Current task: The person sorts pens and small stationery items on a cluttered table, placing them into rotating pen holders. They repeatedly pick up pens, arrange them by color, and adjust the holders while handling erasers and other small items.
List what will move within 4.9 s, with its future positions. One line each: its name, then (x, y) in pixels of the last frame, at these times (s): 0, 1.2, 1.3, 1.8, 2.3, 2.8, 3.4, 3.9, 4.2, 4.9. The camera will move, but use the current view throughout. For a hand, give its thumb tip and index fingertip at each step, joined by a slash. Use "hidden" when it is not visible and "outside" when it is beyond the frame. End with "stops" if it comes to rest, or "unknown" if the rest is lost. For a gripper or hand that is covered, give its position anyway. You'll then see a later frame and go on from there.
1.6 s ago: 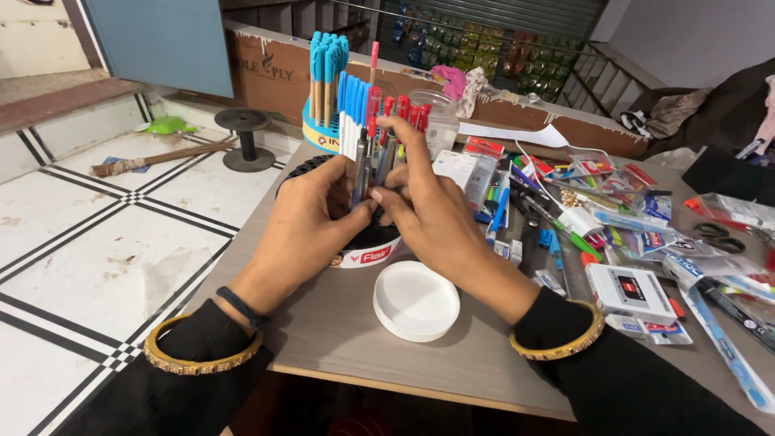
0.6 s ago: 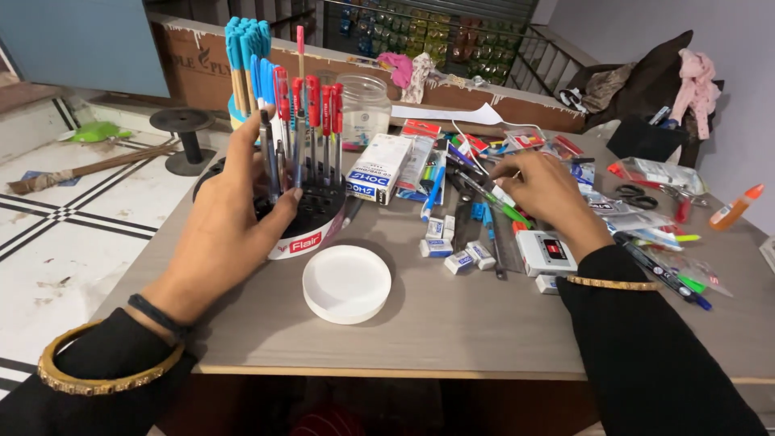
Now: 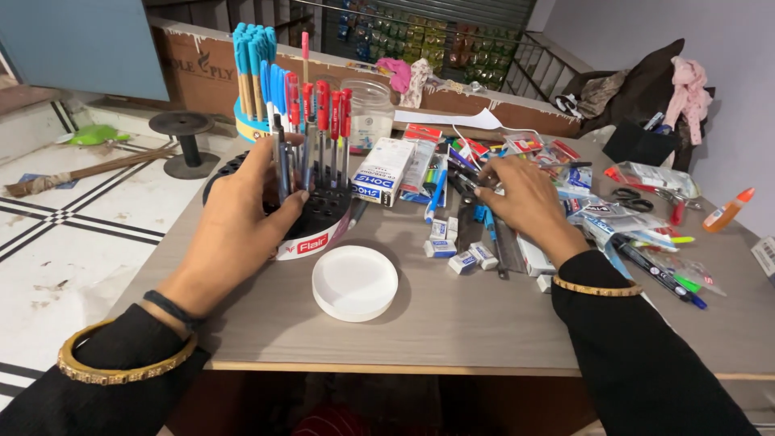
green capped pen: (504, 206) (504, 206) (504, 206) (504, 206) (504, 206) (504, 206) (504, 206) (481, 136) (462, 124) (473, 148)
clear pen with black cap: hidden hidden hidden hidden hidden hidden hidden (560, 98) (497, 156) (526, 179)
left hand: (300, 197)/(290, 143) (451, 218)/(449, 211) (459, 212)/(457, 204) (505, 211)/(493, 173) (497, 214)/(495, 172) (493, 214)/(482, 177) (491, 213)/(485, 184) (485, 152)/(472, 164) (463, 138)/(458, 134) (477, 160)/(472, 164)
right hand: (477, 194)/(484, 180) (535, 192)/(541, 174) (537, 189)/(546, 170) (522, 181)/(527, 187) (627, 143)/(621, 137) (541, 173)/(539, 160) (549, 155)/(552, 151) (573, 113)/(575, 116) (523, 118)/(520, 129) (530, 110)/(510, 140)

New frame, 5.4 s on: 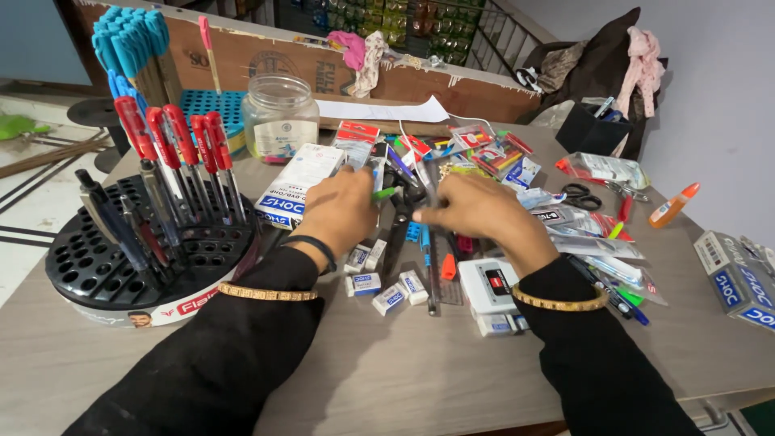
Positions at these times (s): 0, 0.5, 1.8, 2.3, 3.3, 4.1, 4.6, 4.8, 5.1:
black round Flair pen holder: (153, 252) (153, 252) (153, 252) (153, 252) (153, 252) (177, 250) (162, 246) stops
light blue capped pen: (429, 260) (434, 262) (427, 161) (431, 152) (388, 172) (292, 190) (190, 210) (194, 206) (227, 205)
green capped pen: (381, 195) hidden hidden hidden (363, 226) (363, 226) hidden hidden hidden
clear pen with black cap: (427, 188) (412, 213) (452, 176) (433, 221) (425, 235) stops
left hand: (375, 207)/(366, 188) (372, 215)/(368, 183) (427, 194)/(416, 194) (408, 167)/(401, 168) (272, 235)/(309, 213) (183, 305)/(133, 204) (179, 305)/(116, 207) (178, 304)/(118, 205) (184, 303)/(125, 207)
right hand: (418, 222)/(446, 216) (422, 251)/(432, 228) (426, 148)/(426, 155) (430, 150)/(431, 149) (421, 146)/(418, 143) (314, 152)/(308, 140) (190, 198)/(187, 174) (189, 193)/(187, 170) (225, 182)/(229, 172)

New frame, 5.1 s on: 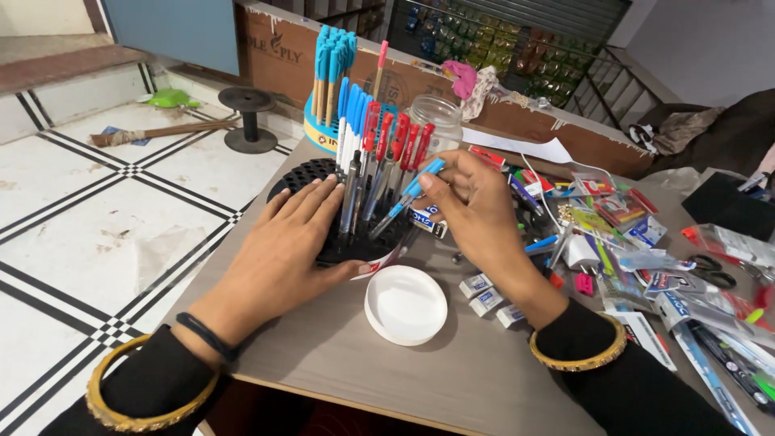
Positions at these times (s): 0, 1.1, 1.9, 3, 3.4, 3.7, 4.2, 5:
light blue capped pen: (408, 197) (384, 187) stops
green capped pen: hidden hidden hidden (507, 227) (517, 215) (516, 227) (517, 239) (517, 239)
clear pen with black cap: (556, 264) (556, 264) (556, 264) (556, 264) (562, 255) (562, 250) (584, 219) (560, 203)
blue and white pen: (541, 245) (541, 245) (543, 246) (512, 233) (514, 230) (515, 233) (501, 227) (503, 234)
white charger with cable: (580, 252) (580, 252) hidden (582, 236) (577, 236) (573, 239) (580, 256) (580, 256)
left hand: (357, 269)/(336, 182) (361, 267)/(336, 181) (506, 259)/(509, 251) (487, 246)/(486, 238) (491, 237)/(496, 226) (491, 239)/(512, 222) (491, 238)/(516, 212) (522, 236)/(533, 247)
right hand: (422, 178)/(421, 171) (408, 191)/(413, 150) (557, 220)/(558, 221) (570, 245)/(560, 225) (563, 250)/(577, 226) (559, 248)/(568, 236) (581, 202)/(574, 206) (562, 199)/(562, 189)

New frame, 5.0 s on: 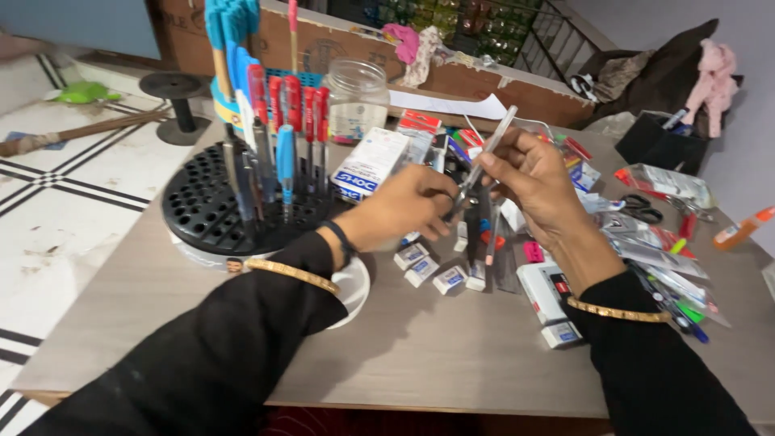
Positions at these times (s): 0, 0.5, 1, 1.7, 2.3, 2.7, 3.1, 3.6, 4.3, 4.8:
black round Flair pen holder: (248, 208) (248, 208) (248, 208) (234, 197) (238, 203) stops
green capped pen: (451, 204) (451, 204) hidden hidden hidden hidden hidden hidden hidden (467, 182)
clear pen with black cap: (482, 161) (468, 174) (332, 216) (75, 129) (149, 142) (157, 144) stops
blue and white pen: (439, 201) (441, 205) (441, 205) (441, 205) (441, 205) (441, 205) (441, 205) (459, 190) (456, 191) (457, 179)
left hand: (449, 201)/(464, 211) (433, 196)/(421, 211) (276, 214)/(286, 199) (50, 106)/(63, 122) (148, 136)/(132, 146) (135, 170)/(114, 133) (341, 251)/(341, 236) (437, 229)/(443, 209) (432, 211)/(428, 197) (436, 201)/(445, 186)
right hand: (487, 157)/(487, 147) (485, 156)/(484, 143) (384, 235)/(371, 219) (212, 253)/(209, 222) (222, 264)/(218, 227) (281, 213)/(276, 198) (457, 169)/(453, 162) (472, 201)/(468, 180) (470, 207)/(466, 186) (483, 185)/(478, 159)

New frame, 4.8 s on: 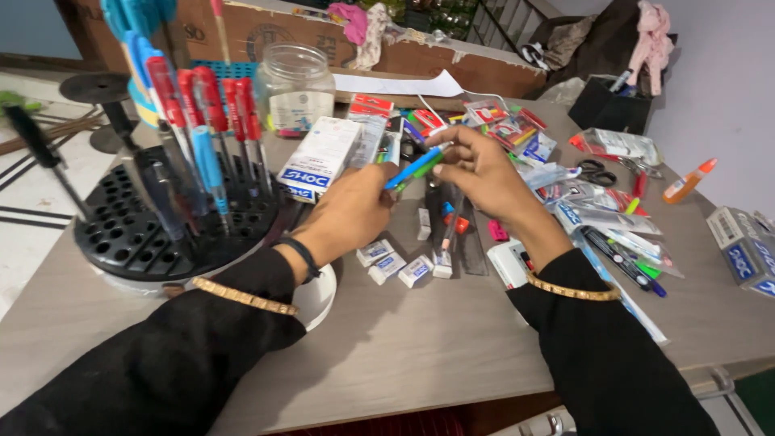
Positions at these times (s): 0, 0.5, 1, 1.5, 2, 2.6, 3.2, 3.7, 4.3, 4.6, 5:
green capped pen: (420, 172) (449, 145) (453, 165) (446, 181) (400, 145) outside outside (29, 176) (41, 158) stops
blue and white pen: (409, 170) (423, 169) (420, 158) (389, 181) (390, 191) (391, 201) stops
left hand: (389, 195)/(398, 178) (404, 189)/(405, 187) (399, 191)/(399, 178) (371, 211)/(379, 175) (375, 208)/(375, 186) outside (53, 234)/(60, 210) (46, 236)/(61, 215) outside (253, 319)/(273, 305) (391, 232)/(385, 217)
right hand: (437, 172)/(429, 146) (464, 143)/(459, 131) (486, 126)/(482, 127) (485, 141)/(476, 129) (418, 101)/(415, 84) outside outside/(14, 104) (21, 117)/(35, 103) (224, 40)/(228, 29) (383, 131)/(388, 117) (430, 208)/(432, 186)

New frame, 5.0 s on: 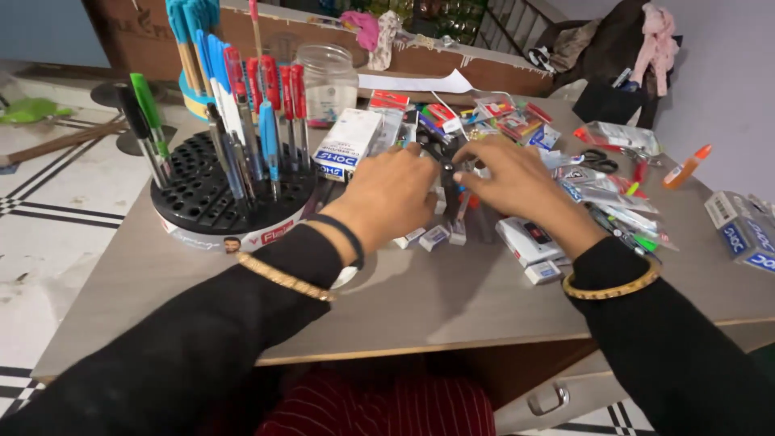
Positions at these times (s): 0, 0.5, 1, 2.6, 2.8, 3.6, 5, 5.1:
turquoise holder with blue-capped tan pens: (224, 94) (224, 94) (224, 94) (238, 98) (222, 90) outside (635, 200) (635, 193)
left hand: (426, 196)/(420, 184) (407, 195)/(418, 185) (410, 193)/(420, 178) (210, 99)/(206, 109) (194, 89)/(188, 97) outside (606, 176)/(581, 170) (607, 171)/(582, 167)
right hand: (458, 179)/(458, 161) (434, 182)/(438, 165) (436, 179)/(442, 168) (248, 109)/(251, 98) (244, 105)/(242, 91) unknown

